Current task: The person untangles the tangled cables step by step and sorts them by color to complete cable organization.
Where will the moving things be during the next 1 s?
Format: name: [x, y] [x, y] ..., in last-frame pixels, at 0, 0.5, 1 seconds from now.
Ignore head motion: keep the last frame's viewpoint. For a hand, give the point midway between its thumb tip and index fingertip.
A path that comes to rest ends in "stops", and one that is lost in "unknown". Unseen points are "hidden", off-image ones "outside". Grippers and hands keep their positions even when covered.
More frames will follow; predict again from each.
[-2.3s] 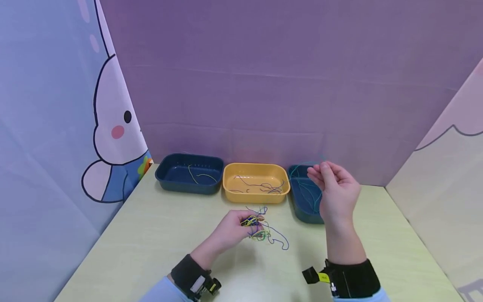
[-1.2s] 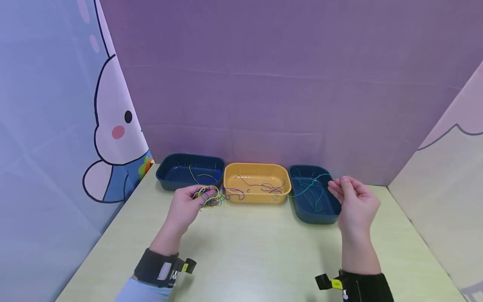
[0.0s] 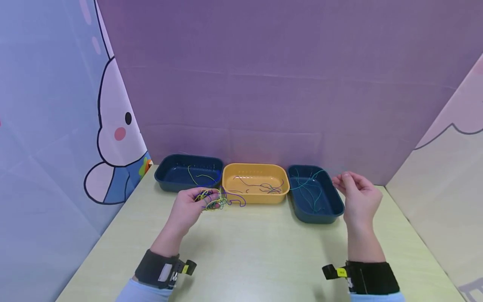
thin green cable: [305, 183] [316, 177] [314, 183]

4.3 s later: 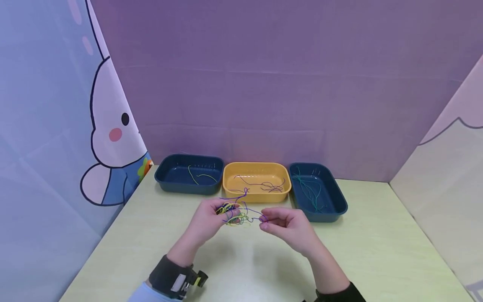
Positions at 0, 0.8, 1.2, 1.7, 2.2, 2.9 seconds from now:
tangled bundle of colored cables: [235, 213] [232, 215] [226, 211] [212, 201] [205, 198] [209, 200]
thin blue cable: [258, 216] [259, 212] [267, 208] [276, 195] [284, 190] [274, 179]
left hand: [238, 206] [237, 207] [233, 203] [218, 193] [211, 189] [213, 191]
right hand: [259, 217] [265, 212] [274, 207] [293, 198] [303, 194] [294, 181]

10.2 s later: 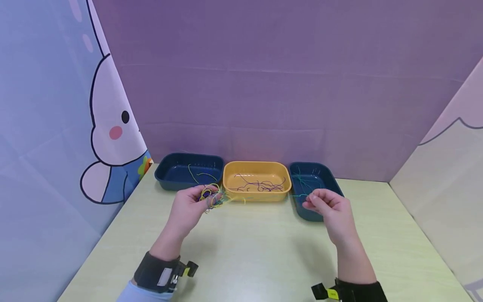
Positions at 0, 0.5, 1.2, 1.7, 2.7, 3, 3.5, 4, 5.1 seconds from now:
tangled bundle of colored cables: [213, 196] [201, 190] [204, 191] [207, 192] [211, 194] [211, 194] [212, 195] [213, 195] [226, 200]
thin green cable: [268, 197] [295, 183] [304, 185] [315, 181] [310, 190] [310, 191] [309, 191] [309, 191] hidden
left hand: [216, 191] [203, 183] [207, 184] [209, 186] [212, 187] [212, 188] [213, 188] [216, 189] [229, 193]
right hand: [304, 193] [338, 186] [337, 185] [343, 181] [323, 187] [318, 190] [320, 182] [320, 175] [296, 189]

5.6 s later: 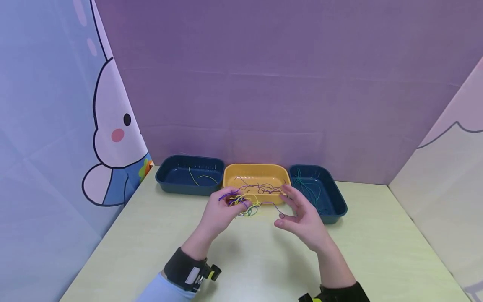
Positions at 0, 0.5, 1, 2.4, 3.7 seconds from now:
tangled bundle of colored cables: [243, 204] [265, 204] [268, 206] [272, 208] [286, 206]
left hand: [246, 196] [267, 197] [266, 201] [266, 209] [250, 198]
right hand: [276, 200] [266, 202] [271, 201] [268, 207] [279, 202]

